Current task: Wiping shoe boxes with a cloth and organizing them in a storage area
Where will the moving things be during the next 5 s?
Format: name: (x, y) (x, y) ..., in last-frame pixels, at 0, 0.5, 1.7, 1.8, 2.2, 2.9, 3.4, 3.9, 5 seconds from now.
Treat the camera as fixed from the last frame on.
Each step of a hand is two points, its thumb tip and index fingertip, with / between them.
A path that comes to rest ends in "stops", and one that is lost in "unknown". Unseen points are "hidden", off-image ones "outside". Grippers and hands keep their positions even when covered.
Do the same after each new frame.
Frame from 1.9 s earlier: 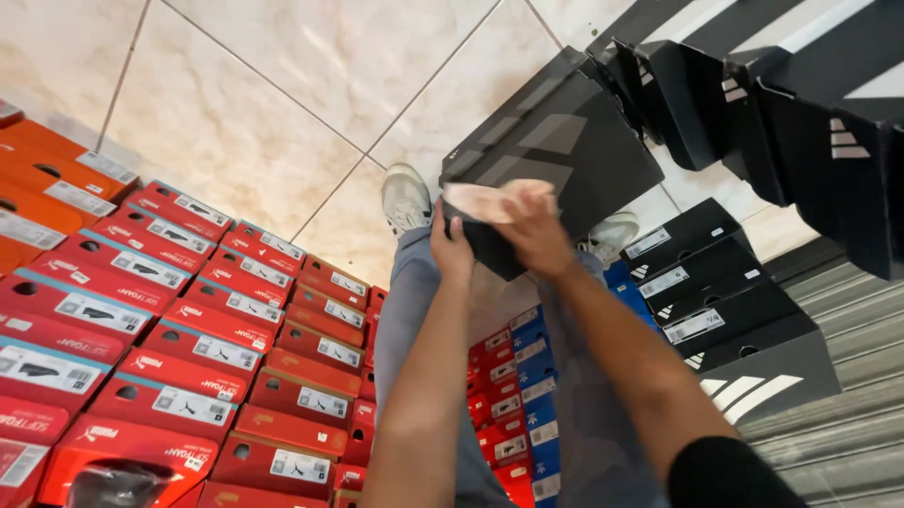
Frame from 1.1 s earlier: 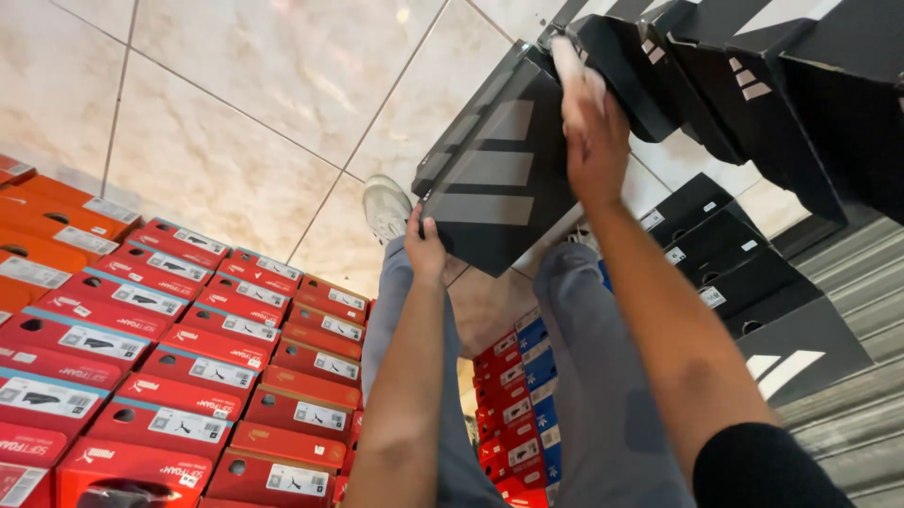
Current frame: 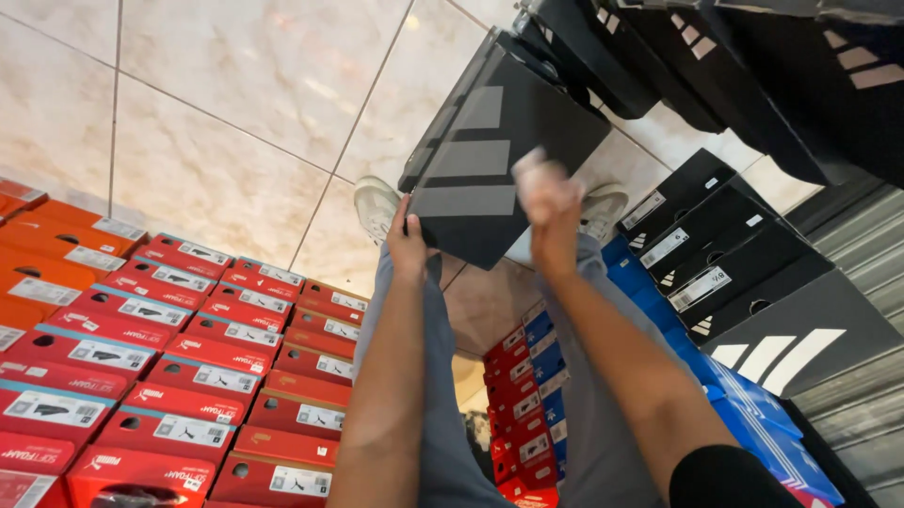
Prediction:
pale pink cloth: (537, 176) (497, 269) (423, 170) (444, 191) (530, 257) (665, 184) (677, 161) (592, 184) (469, 265)
black Adidas shoe box: (506, 152) (503, 146) (516, 149) (518, 153) (546, 153) (571, 172) (573, 168) (575, 176) (520, 158)
left hand: (411, 212)/(404, 192) (416, 211)/(411, 191) (425, 159)/(410, 148) (435, 147)/(425, 145) (537, 225)/(549, 217) (672, 243)/(690, 209) (686, 220)/(707, 186) (619, 226)/(614, 190) (447, 229)/(463, 252)
right hand: (538, 213)/(548, 193) (523, 233)/(517, 229) (541, 183)/(596, 172) (530, 171)/(582, 167) (625, 222)/(653, 186) (670, 250)/(672, 221) (672, 248)/(673, 220) (673, 247)/(676, 219) (537, 144)/(574, 81)

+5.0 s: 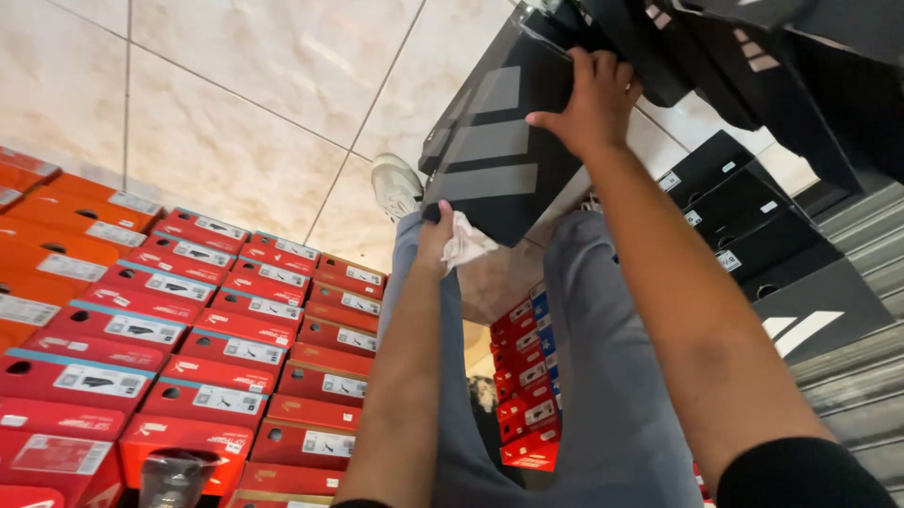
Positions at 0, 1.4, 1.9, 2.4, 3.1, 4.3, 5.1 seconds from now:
pale pink cloth: (465, 243) (802, 479) outside (803, 283) (694, 302) (751, 309) (574, 205)
black Adidas shoe box: (516, 134) (834, 403) (849, 351) (902, 365) (806, 303) (795, 305) (814, 288)
left hand: (443, 207)/(460, 229) (856, 427)/(870, 344) (855, 344)/(858, 327) (845, 263)/(834, 255) (745, 274)/(705, 258) (796, 286)/(777, 250) (508, 200)/(520, 186)
right hand: (535, 119)/(575, 51) (649, 373)/(627, 343) (673, 328)/(673, 324) (821, 417)/(821, 381) (810, 303)/(801, 296) (835, 334)/(856, 329) (580, 218)/(592, 195)

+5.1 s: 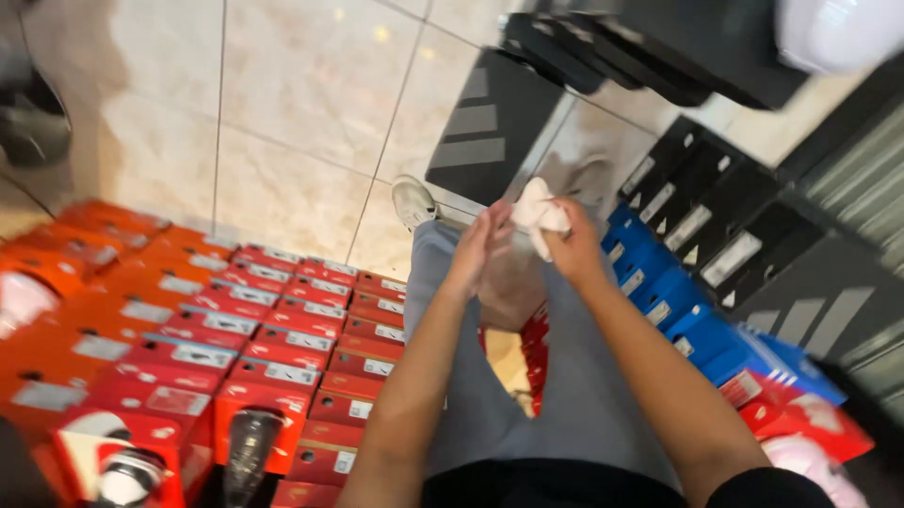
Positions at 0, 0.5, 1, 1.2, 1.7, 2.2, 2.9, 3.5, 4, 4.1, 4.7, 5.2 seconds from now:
pale pink cloth: (538, 214) (503, 108) (443, 65) (386, 101) (440, 58) (442, 80) (441, 75) (414, 82) (472, 55) (468, 81) (497, 83) (462, 162)
black Adidas shoe box: (494, 127) (488, 150) (455, 103) (468, 94) (459, 116) (453, 111) (442, 110) (441, 108) (421, 96) stops
left hand: (481, 214)/(497, 206) (443, 174)/(429, 185) (392, 124)/(382, 127) (398, 123)/(385, 126) (392, 128)/(380, 131) (386, 127)/(376, 125) (378, 132)/(370, 127) (375, 134)/(367, 129) (372, 138)/(352, 140) (371, 138)/(353, 135) (374, 139)/(361, 135) (375, 141)/(361, 138)
right hand: (545, 226)/(551, 205) (503, 139)/(491, 117) (435, 94)/(434, 74) (389, 104)/(384, 89) (429, 63)/(439, 49) (451, 121)/(431, 111) (449, 114)/(430, 100) (417, 107)/(397, 91) (470, 82)/(456, 66) (470, 118)/(452, 107) (495, 99)/(498, 88) (456, 144)/(447, 149)

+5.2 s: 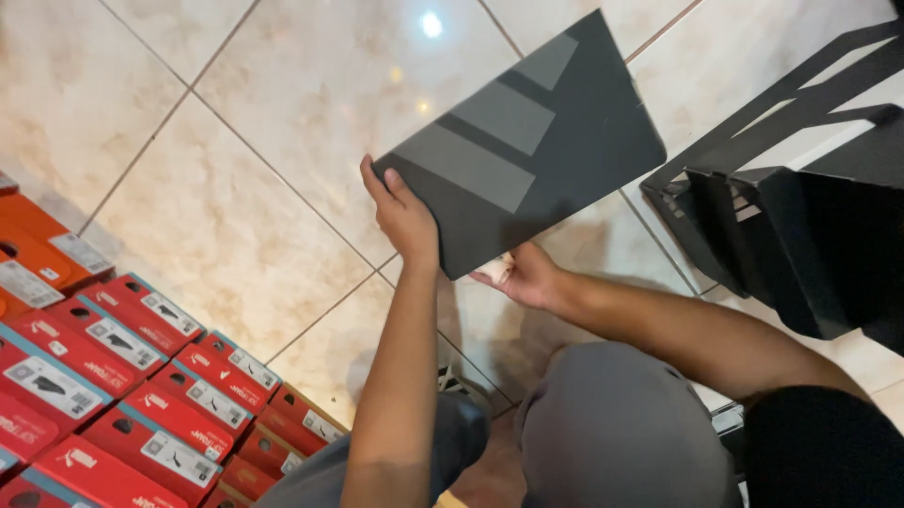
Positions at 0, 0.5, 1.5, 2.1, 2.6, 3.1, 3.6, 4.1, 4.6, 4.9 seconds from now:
pale pink cloth: (494, 268) (526, 181) (340, 134) (596, 81) (610, 97) (670, 178) (475, 201) (458, 190) (509, 236) (490, 143)
black Adidas shoe box: (516, 148) (491, 151) (504, 147) (498, 137) (496, 124) (485, 103) (466, 153) (463, 165) (457, 158) (457, 154)
left hand: (392, 171)/(367, 154) (474, 231)/(446, 153) (354, 146)/(339, 139) (432, 156)/(387, 129) (421, 123)/(362, 102) (326, 182)/(320, 139) (349, 230)/(350, 201) (354, 235)/(353, 209) (342, 234)/(344, 209) (340, 231)/(341, 206)
right hand: (499, 239)/(480, 239) (520, 252)/(499, 253) (554, 113)/(619, 45) (618, 54)/(619, 25) (641, 53)/(634, 39) (676, 177)/(667, 141) (489, 208)/(466, 168) (463, 227)/(425, 202) (534, 262)/(482, 248) (494, 186)/(463, 153)

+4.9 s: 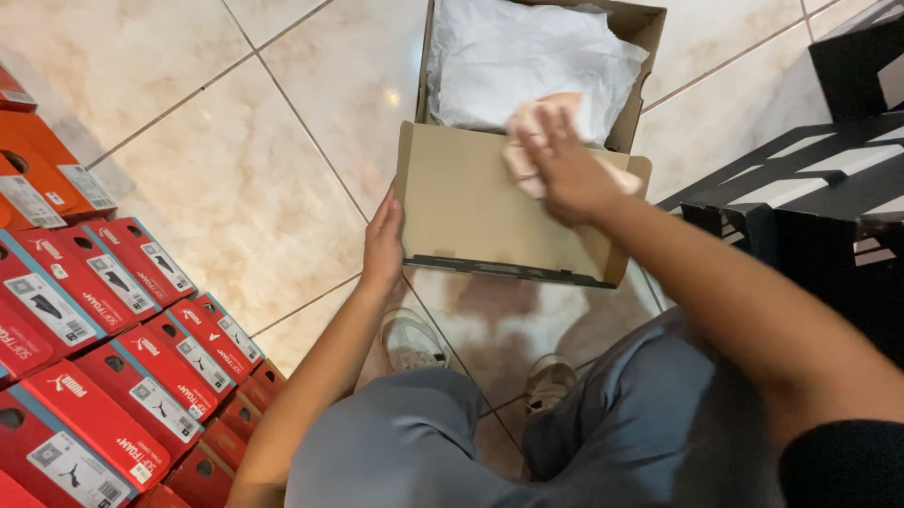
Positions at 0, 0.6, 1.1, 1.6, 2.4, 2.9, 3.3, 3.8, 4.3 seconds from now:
pale pink cloth: (548, 141) (526, 135) (812, 286) (651, 157) (597, 175) (616, 123) (609, 159) outside outside
black Adidas shoe box: (528, 144) (526, 140) (536, 101) (532, 58) (474, 112) (481, 138) (465, 143) (512, 252) outside
left hand: (399, 198)/(400, 175) (389, 197)/(386, 174) (376, 144)/(395, 110) (434, 88)/(421, 74) (442, 180)/(418, 148) (392, 204)/(370, 190) (383, 203)/(381, 188) (265, 347)/(185, 238) unknown
right hand: (543, 183)/(520, 146) (523, 162)/(501, 153) (795, 206)/(777, 265) (640, 104)/(643, 104) (571, 152)/(590, 135) (593, 100)/(589, 80) (601, 136)/(586, 119) outside outside

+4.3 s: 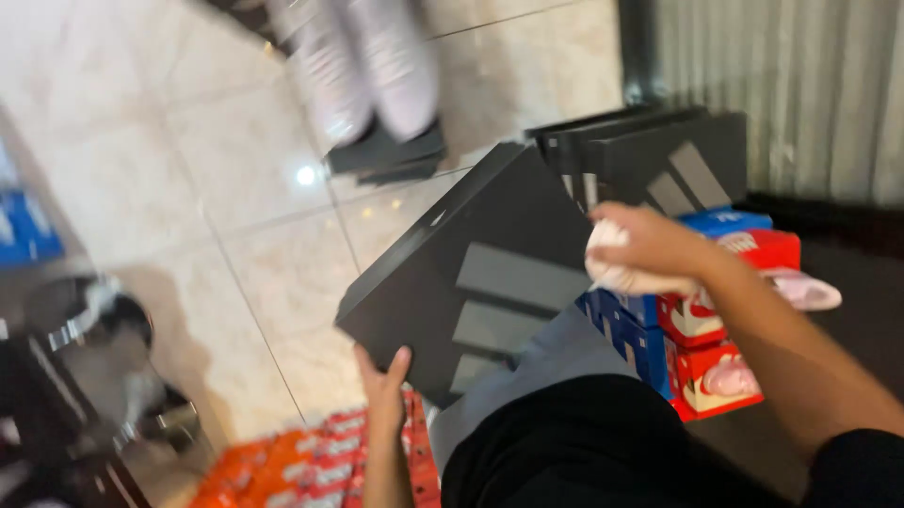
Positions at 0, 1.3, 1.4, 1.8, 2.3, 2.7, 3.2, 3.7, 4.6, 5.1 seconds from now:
pale pink cloth: (619, 261) (883, 211) (889, 206) outside (622, 169) (514, 90) (514, 127) (497, 226) outside outside
black Adidas shoe box: (473, 275) (779, 172) (784, 168) (771, 198) (771, 198) (771, 198) (771, 198) hidden hidden hidden
white plastic-wrapped sneaker: (393, 59) (393, 59) (393, 59) (393, 59) (393, 59) (482, 40) (466, 48) (379, 90) hidden hidden
left hand: (404, 353)/(374, 329) (765, 160)/(725, 137) (766, 159)/(726, 135) (674, 183)/(657, 167) (470, 211)/(465, 200) (506, 112)/(455, 96) (483, 128)/(445, 116) (374, 390)/(366, 378) outside outside
right hand: (599, 256)/(593, 220) (888, 181)/(889, 177) (891, 181)/(889, 178) outside (619, 147)/(614, 124) (498, 39)/(513, 8) (502, 83)/(513, 52) (474, 193)/(477, 177) outside outside

